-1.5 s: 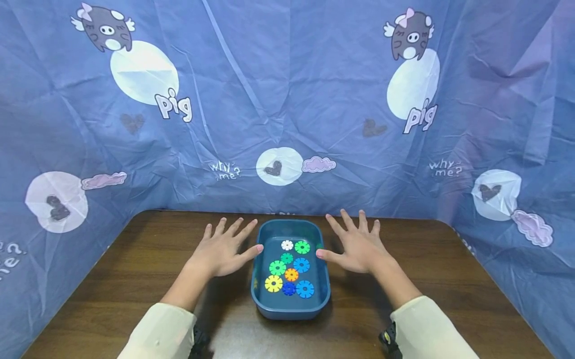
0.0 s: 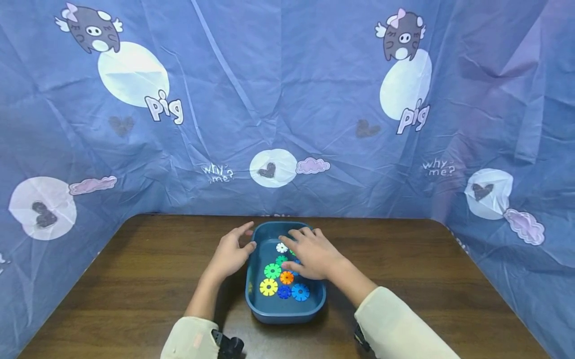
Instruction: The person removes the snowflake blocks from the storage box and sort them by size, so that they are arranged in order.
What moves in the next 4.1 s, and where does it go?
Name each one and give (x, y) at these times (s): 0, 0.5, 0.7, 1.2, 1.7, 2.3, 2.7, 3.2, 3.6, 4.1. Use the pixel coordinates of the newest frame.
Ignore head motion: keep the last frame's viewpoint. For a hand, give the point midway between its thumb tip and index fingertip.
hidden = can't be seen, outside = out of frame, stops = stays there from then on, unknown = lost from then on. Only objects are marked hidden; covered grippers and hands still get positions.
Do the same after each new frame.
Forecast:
right hand: (278, 248) (276, 255) (273, 258) (266, 261) (266, 263) (266, 266) (267, 266) (268, 265) (269, 261) (270, 256)

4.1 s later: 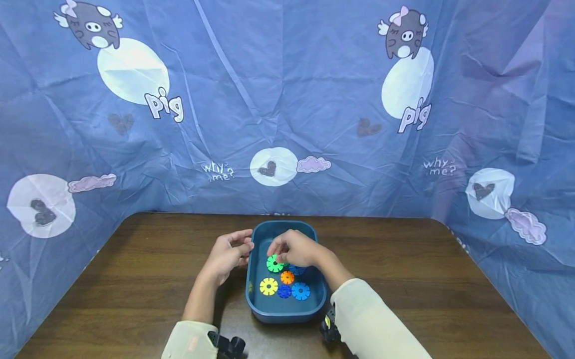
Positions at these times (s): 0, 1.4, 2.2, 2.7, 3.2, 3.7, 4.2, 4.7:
large green snowflake block: (275, 263) (323, 222) (330, 233) (326, 231) stops
right hand: (270, 255) (321, 214) (330, 227) (327, 225) (326, 223) (326, 223) (330, 218) (323, 207)

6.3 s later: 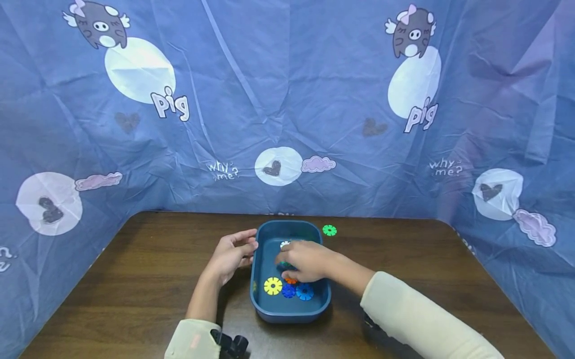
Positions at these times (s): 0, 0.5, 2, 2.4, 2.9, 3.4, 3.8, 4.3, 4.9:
large yellow snowflake block: (273, 286) (273, 286) (272, 284) (275, 280) (276, 277) (280, 253) (290, 233) (304, 218) (333, 220)
right hand: (276, 265) (268, 278) (264, 283) (266, 278) (271, 267) (276, 244) (286, 226) (303, 212) (330, 215)

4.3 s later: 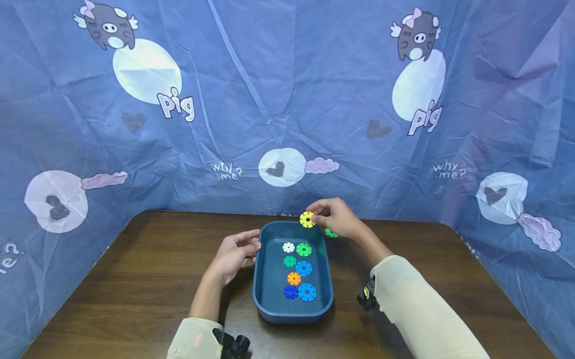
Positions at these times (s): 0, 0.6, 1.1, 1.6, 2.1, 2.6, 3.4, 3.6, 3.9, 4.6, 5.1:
large yellow snowflake block: (307, 219) (335, 221) (346, 227) (345, 232) stops
right hand: (306, 213) (333, 217) (345, 223) (346, 226) (346, 227) (348, 225) (330, 219) (322, 221) (308, 231) (290, 271) (287, 275)

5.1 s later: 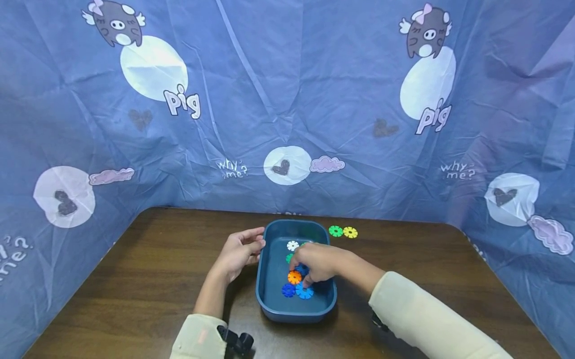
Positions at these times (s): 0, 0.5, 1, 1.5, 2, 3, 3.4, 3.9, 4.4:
large blue snowflake block: (302, 269) (289, 271) (288, 268) (288, 268) (288, 268) (289, 264) (288, 258) (301, 241) (326, 222)
large blue snowflake block: (305, 291) (291, 291) stops
small orange snowflake block: (295, 277) (279, 280) stops
small dark blue snowflake block: (288, 290) (276, 294) stops
right hand: (291, 274) (279, 274) (281, 263) (281, 263) (282, 265) (284, 254) (285, 247) (297, 231) (322, 215)

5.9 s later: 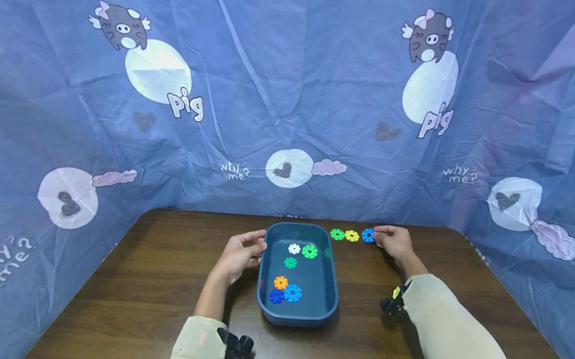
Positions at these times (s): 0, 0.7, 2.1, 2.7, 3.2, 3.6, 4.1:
right hand: (367, 230) (366, 232) (326, 226) (301, 247) (290, 274) (286, 285) (285, 288)

